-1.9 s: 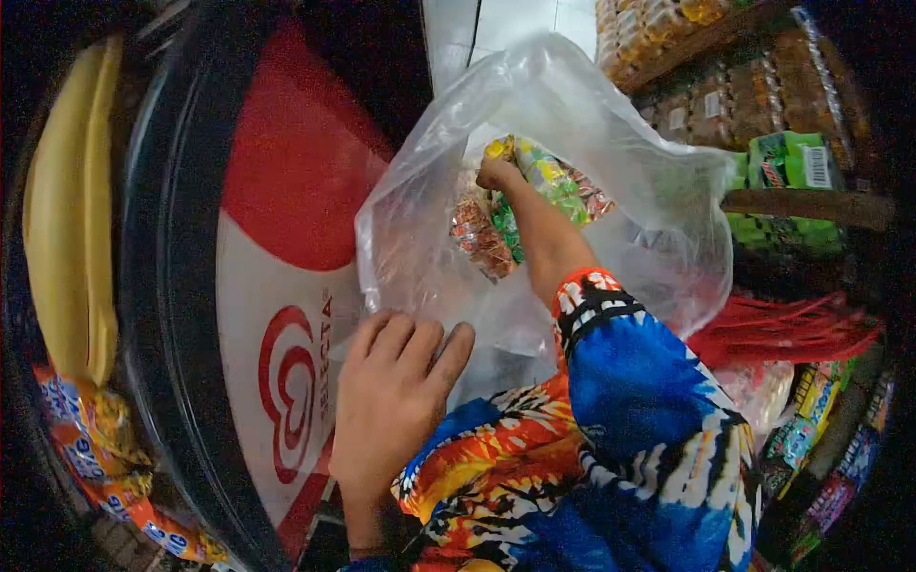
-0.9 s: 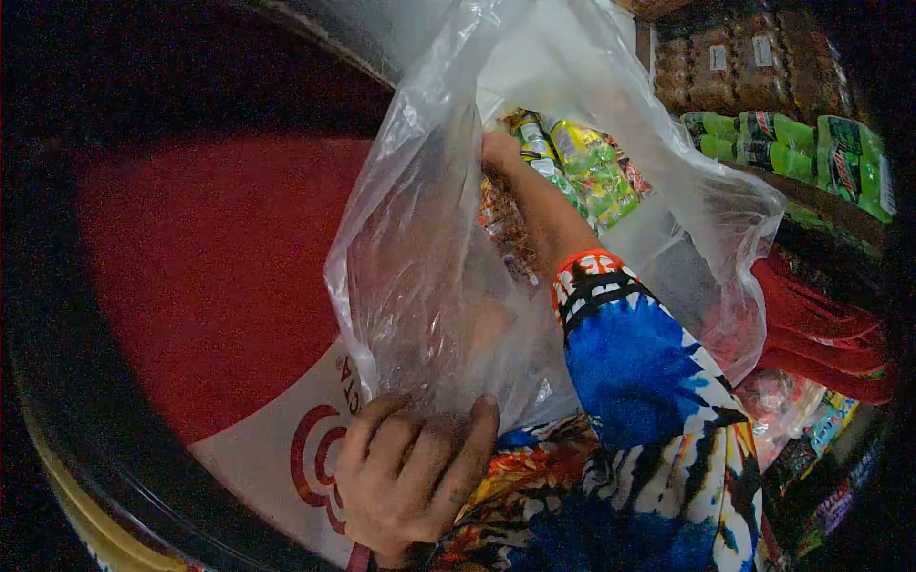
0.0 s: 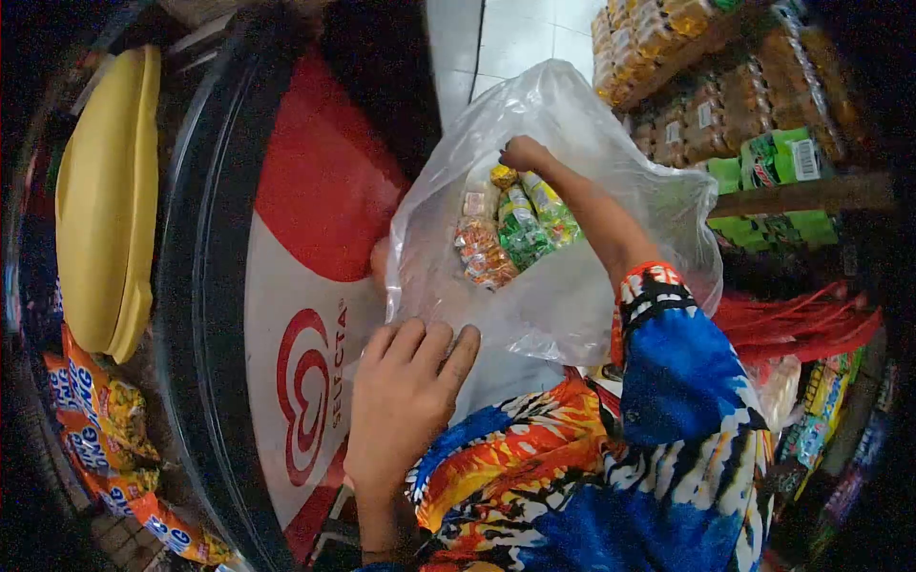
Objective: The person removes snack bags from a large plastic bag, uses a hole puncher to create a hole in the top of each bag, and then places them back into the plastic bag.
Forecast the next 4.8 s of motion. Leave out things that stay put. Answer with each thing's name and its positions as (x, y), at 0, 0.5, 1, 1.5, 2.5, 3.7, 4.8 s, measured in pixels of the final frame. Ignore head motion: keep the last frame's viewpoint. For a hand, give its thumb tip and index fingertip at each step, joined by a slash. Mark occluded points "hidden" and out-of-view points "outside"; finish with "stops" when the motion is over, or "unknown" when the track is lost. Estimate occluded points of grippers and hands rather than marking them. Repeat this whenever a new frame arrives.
large clear plastic bag: (544, 229) (553, 132) (570, 147) (486, 207) (456, 251) (390, 174) (361, 194)
metal hole puncher: (505, 152) hidden hidden hidden hidden (435, 224) hidden
clear pack of pale snacks: (478, 200) (475, 209) (472, 217) (470, 225) (680, 217) (486, 127) (486, 127)
left hand: (451, 374)/(464, 333) (466, 279)/(498, 212) (475, 316)/(506, 244) (436, 338)/(449, 299) (393, 298)/(396, 284) (374, 227)/(382, 199) (331, 246)/(334, 242)
right hand: (500, 159)/(510, 156) (479, 206)/(481, 204) (489, 187)/(492, 188) (472, 210)/(482, 215) (684, 163)/(697, 173) (438, 231)/(443, 231) (406, 218)/(412, 216)

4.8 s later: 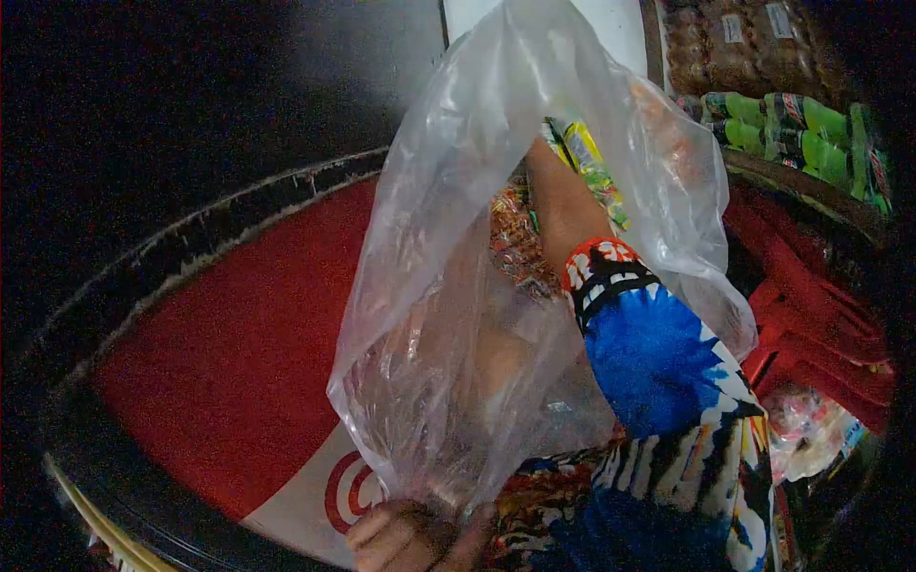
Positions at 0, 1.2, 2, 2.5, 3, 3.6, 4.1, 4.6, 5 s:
large clear plastic bag: (522, 257) (526, 259) (503, 259) (476, 248) stops
orange Ding Dong snack bag: hidden (552, 101) (402, 226) (289, 392) (130, 427) (189, 344) (167, 350) (115, 376) (129, 400)
metal hole puncher: hidden (577, 116) (585, 277) (280, 431) (51, 290) (65, 366) (82, 370) (54, 301) (71, 355)
left hand: (470, 543)/(474, 524) (476, 375)/(478, 336) (383, 325)/(382, 232) (265, 461)/(244, 427) (128, 442)/(115, 450) (140, 403)/(130, 361) (145, 431)/(124, 385) (118, 405)/(105, 385) (132, 441)/(122, 419)
right hand: (497, 146)/(504, 143) (555, 68)/(552, 81) (521, 282)/(532, 284) (309, 451)/(288, 425) unknown

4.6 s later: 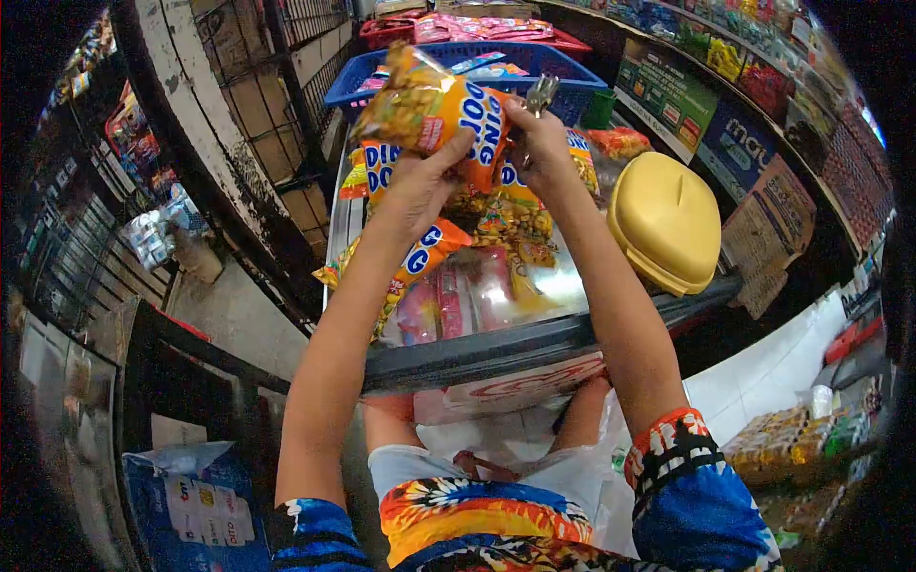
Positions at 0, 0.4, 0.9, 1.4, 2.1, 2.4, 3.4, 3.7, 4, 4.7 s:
orange Ding Dong snack bag: (434, 119) (403, 120) (359, 90) (414, 83) (382, 89) (366, 97) (427, 116) (433, 123) (424, 120) (405, 103)
metal hole puncher: (540, 99) (503, 95) (492, 132) (473, 174) (468, 154) (531, 153) (514, 140) (522, 128) (519, 132) (491, 121)
left hand: (470, 133)/(464, 117) (394, 109)/(408, 106) (403, 107)/(362, 91) (460, 125)/(398, 94) (425, 108)/(378, 91) (411, 110)/(363, 98) (459, 166)/(441, 126) (447, 133)/(454, 129) (450, 138)/(453, 130) (421, 122)/(359, 95)
right hand: (511, 101)/(504, 102) (471, 117)/(471, 112) (468, 150)/(478, 166) (479, 196)/(494, 202) (460, 176)/(473, 204) (539, 113)/(519, 141) (484, 153)/(482, 156) (485, 145)/(488, 138) (483, 149)/(485, 141) (461, 140)/(461, 143)

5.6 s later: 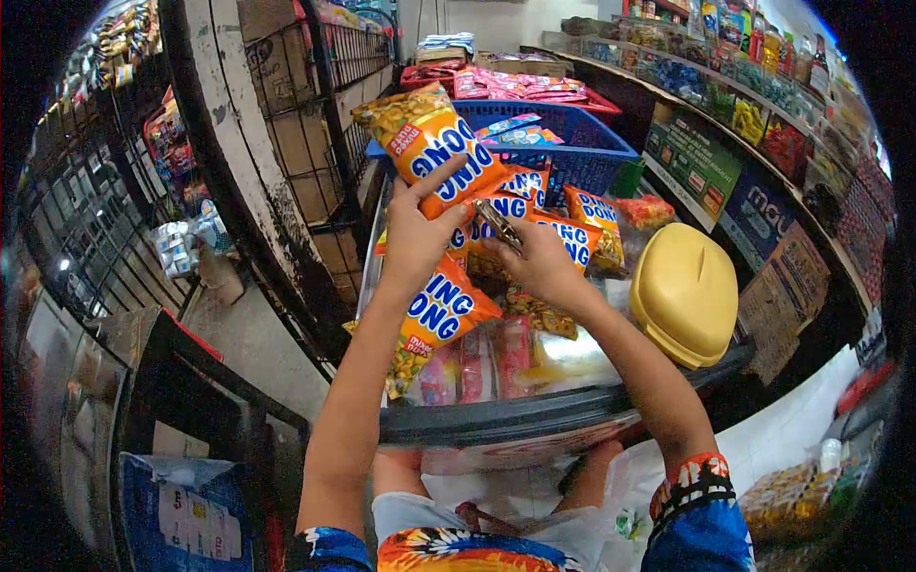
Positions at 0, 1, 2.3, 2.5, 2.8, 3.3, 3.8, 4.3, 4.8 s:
orange Ding Dong snack bag: (429, 147) (443, 150) (446, 146) (442, 150) (445, 149) (437, 146) (443, 149) (450, 149) (455, 149)
left hand: (464, 210)/(459, 162) (471, 219)/(479, 170) (469, 217)/(480, 174) (468, 215)/(474, 172) (464, 218)/(475, 176) (460, 208)/(465, 171) (465, 212)/(473, 176) (466, 213)/(478, 177) (473, 215)/(486, 179)
right hand: (491, 244)/(499, 238) (488, 253)/(510, 265) (484, 249)/(504, 268) (482, 249)/(500, 269) (483, 246)/(505, 270) (496, 252)/(511, 263) (494, 254)/(505, 260) (494, 256)/(512, 266) (494, 253)/(512, 264)

